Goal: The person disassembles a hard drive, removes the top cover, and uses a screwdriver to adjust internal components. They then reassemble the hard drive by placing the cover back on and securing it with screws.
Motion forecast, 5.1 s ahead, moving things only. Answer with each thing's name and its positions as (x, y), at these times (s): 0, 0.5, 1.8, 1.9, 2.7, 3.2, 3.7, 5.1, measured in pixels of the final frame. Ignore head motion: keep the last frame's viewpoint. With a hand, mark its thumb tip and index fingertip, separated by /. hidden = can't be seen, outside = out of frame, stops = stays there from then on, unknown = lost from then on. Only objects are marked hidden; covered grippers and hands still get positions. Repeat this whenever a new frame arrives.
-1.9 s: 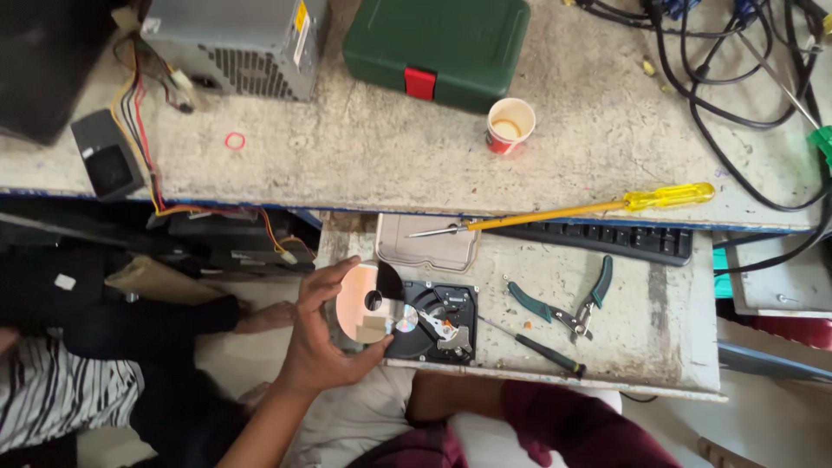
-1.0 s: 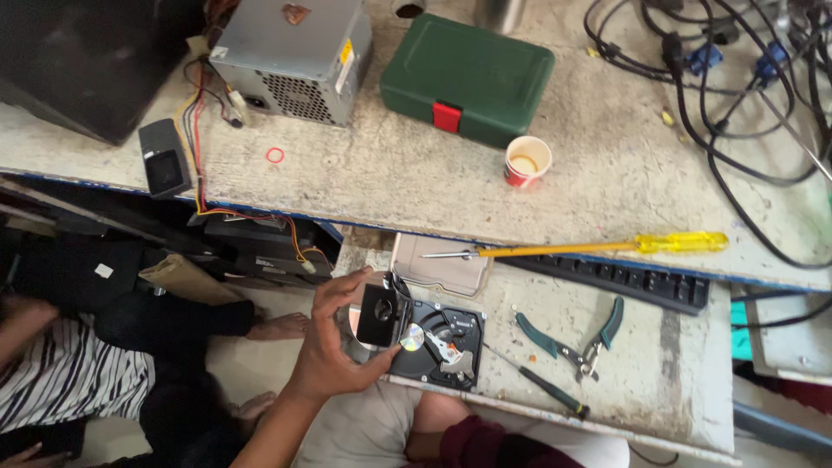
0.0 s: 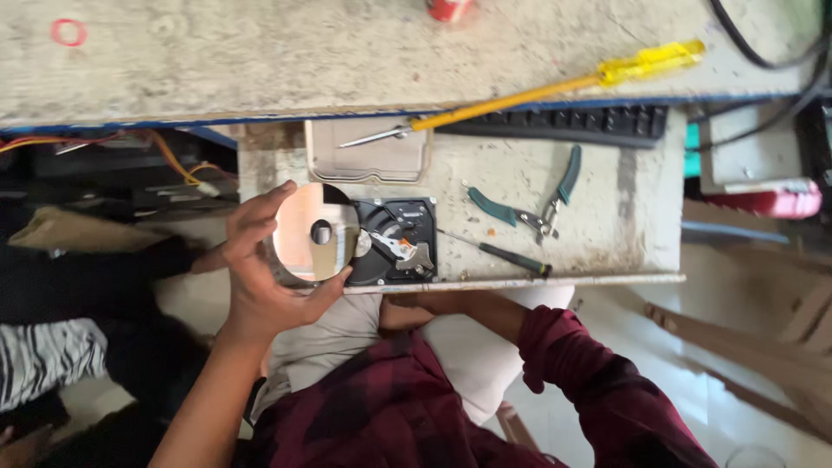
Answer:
shiny hard drive platter: (316, 233) (320, 250) (328, 287) (337, 284) (350, 264) (356, 252) (354, 266) (345, 255)
left hand: (349, 265)/(272, 221) (346, 289)/(266, 236) (352, 324)/(289, 270) (356, 321)/(301, 259) (346, 312)/(364, 225) (351, 294)/(361, 216) (351, 299)/(345, 217) (318, 245)/(321, 221)
right hand: (416, 301)/(407, 278) (426, 245)/(428, 221) (457, 292)/(461, 266) (429, 279)/(434, 256) (485, 207)/(497, 183) (479, 199)/(490, 176) (474, 203)/(480, 182) (431, 223)/(436, 211)

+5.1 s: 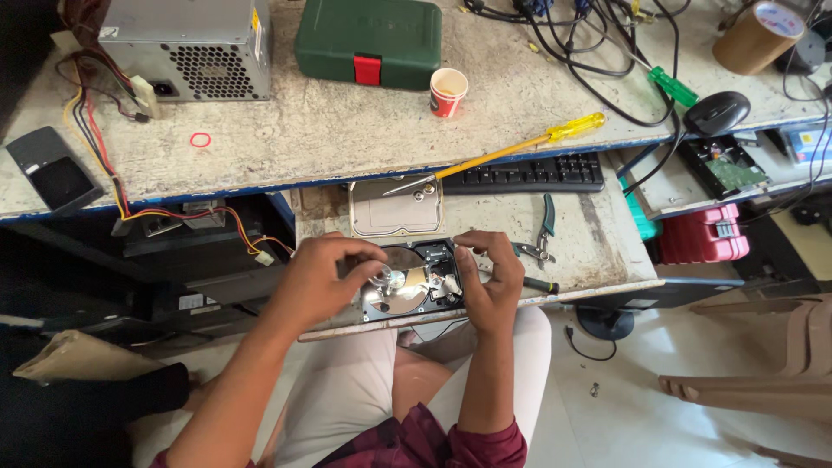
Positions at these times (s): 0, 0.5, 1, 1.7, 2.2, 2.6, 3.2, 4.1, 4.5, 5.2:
small dark green screwdriver: (523, 282) (523, 282) (523, 282) (513, 272) (587, 259) (488, 265) (473, 257) (390, 268) (391, 265) (396, 253)
left hand: (378, 271)/(380, 256) (381, 275)/(383, 256) (371, 287)/(360, 251) (340, 277)/(331, 249) (357, 287)/(352, 267) (356, 284)/(358, 268) (356, 281)/(358, 268) (355, 294)/(357, 260) (360, 293)/(358, 263) (369, 305)/(371, 262)
right hand: (459, 247)/(461, 241) (459, 247)/(460, 242) (484, 252)/(487, 245) (529, 285)/(534, 268) (603, 262)/(619, 248) (477, 279)/(476, 254) (469, 270)/(462, 244) (393, 283)/(379, 255) (398, 275)/(379, 247) (403, 265)/(390, 236)

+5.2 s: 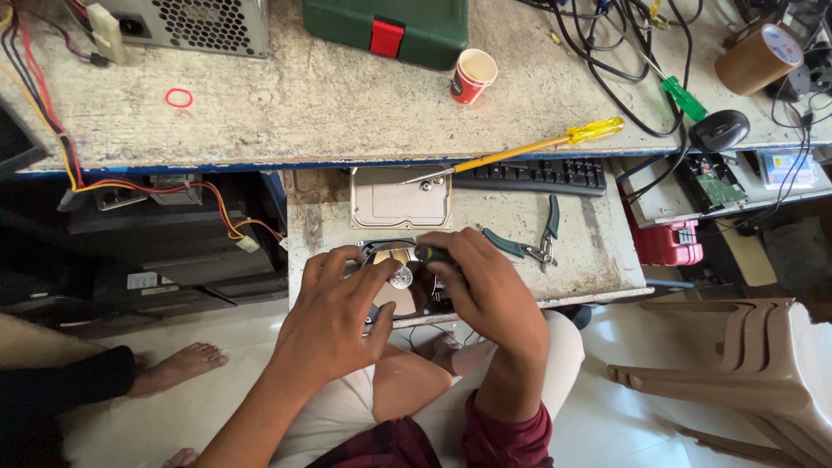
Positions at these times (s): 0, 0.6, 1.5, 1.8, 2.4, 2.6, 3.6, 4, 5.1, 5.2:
small dark green screwdriver: (428, 255) (476, 261) (460, 253) (460, 253) (458, 252) (456, 251) (443, 247) (444, 248) (432, 252) (434, 248)
left hand: (388, 308)/(395, 262) (390, 310)/(397, 282) (404, 322)/(402, 258) (403, 321)/(403, 257) (403, 323)/(403, 259) (402, 322)/(403, 258) (401, 324)/(400, 258) stops
right hand: (434, 269)/(424, 236) (502, 257)/(530, 220) (473, 250)/(490, 215) (471, 248)/(490, 214) (472, 249)/(491, 213) (466, 249)/(491, 212) (443, 247)/(467, 208) (440, 246)/(466, 208) (426, 251)/(445, 217) (428, 250)/(447, 216)

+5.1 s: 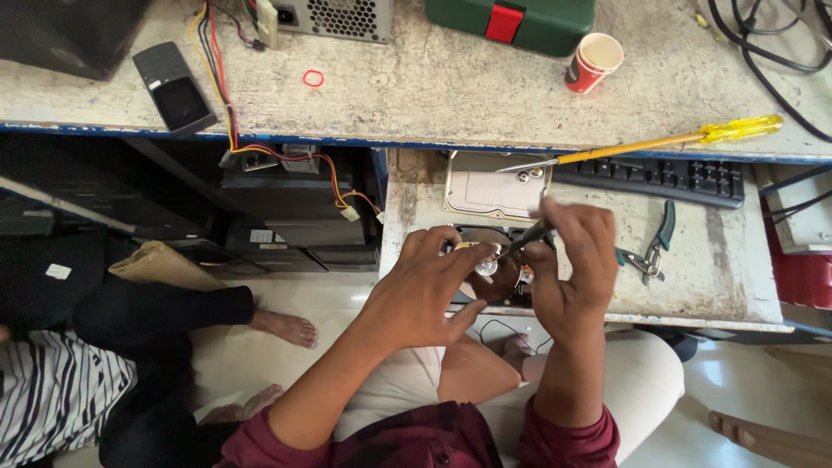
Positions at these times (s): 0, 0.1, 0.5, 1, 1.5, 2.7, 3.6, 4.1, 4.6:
small dark green screwdriver: (525, 238) (527, 234) (534, 236) (536, 233) (536, 234) (529, 237) (513, 248) (518, 254) (533, 238)
left hand: (481, 309)/(489, 248) (482, 309)/(489, 247) (484, 306)/(492, 244) (479, 302)/(490, 244) (478, 300)/(491, 240) (477, 297)/(488, 242) (472, 290)/(500, 238) (472, 290)/(506, 238) (456, 278)/(470, 221)
right hand: (518, 237)/(544, 203) (520, 236)/(547, 202) (524, 240)/(548, 205) (533, 243)/(549, 204) (535, 239)/(556, 202) (520, 241)/(548, 199) (515, 262)/(532, 239) (504, 260)/(529, 235) (519, 241)/(552, 207)

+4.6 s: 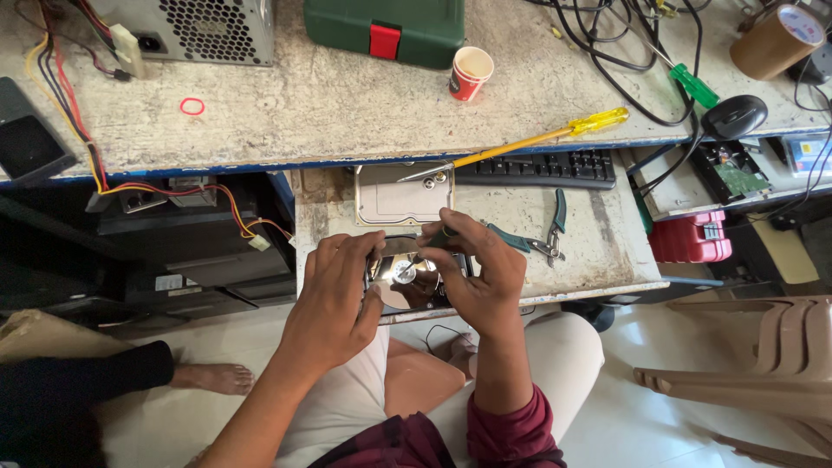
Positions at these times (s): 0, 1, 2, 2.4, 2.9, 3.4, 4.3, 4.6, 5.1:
small dark green screwdriver: (435, 242) (436, 230) (440, 244) (554, 241) (523, 269) (514, 261) (405, 267) (405, 268) (467, 245)
left hand: (374, 293)/(376, 235) (372, 291)/(375, 236) (369, 297)/(378, 241) (369, 296)/(379, 242) (377, 296)/(385, 241) (377, 294)/(386, 241) (366, 300)/(377, 242) (366, 301)/(374, 244) (389, 290)/(387, 268)
right hand: (424, 247)/(445, 210) (426, 237)/(453, 195) (449, 244)/(459, 207) (574, 239)/(601, 202) (508, 290)/(508, 263) (502, 284)/(503, 264) (403, 279)/(400, 264) (403, 280)/(399, 262) (466, 247)/(456, 213)

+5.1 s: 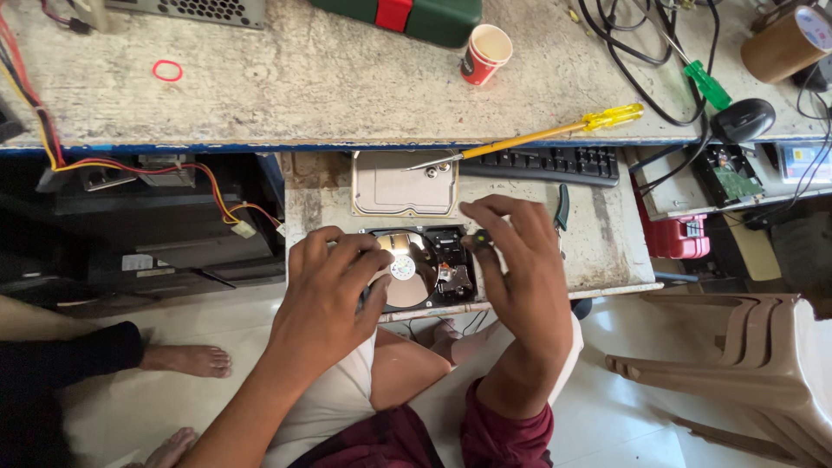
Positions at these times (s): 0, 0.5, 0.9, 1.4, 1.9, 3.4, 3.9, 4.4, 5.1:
small dark green screwdriver: (476, 241) (530, 254) (525, 255) (519, 253) (506, 262) (450, 256) (445, 256) (418, 242) (417, 247)
right hand: (474, 242)/(467, 207) (511, 246)/(514, 218) (506, 253)/(510, 222) (499, 250)/(504, 218) (496, 258)/(545, 219) (444, 255)/(470, 220) (440, 254)/(466, 219) (412, 251)/(427, 209) (409, 255)/(421, 216)

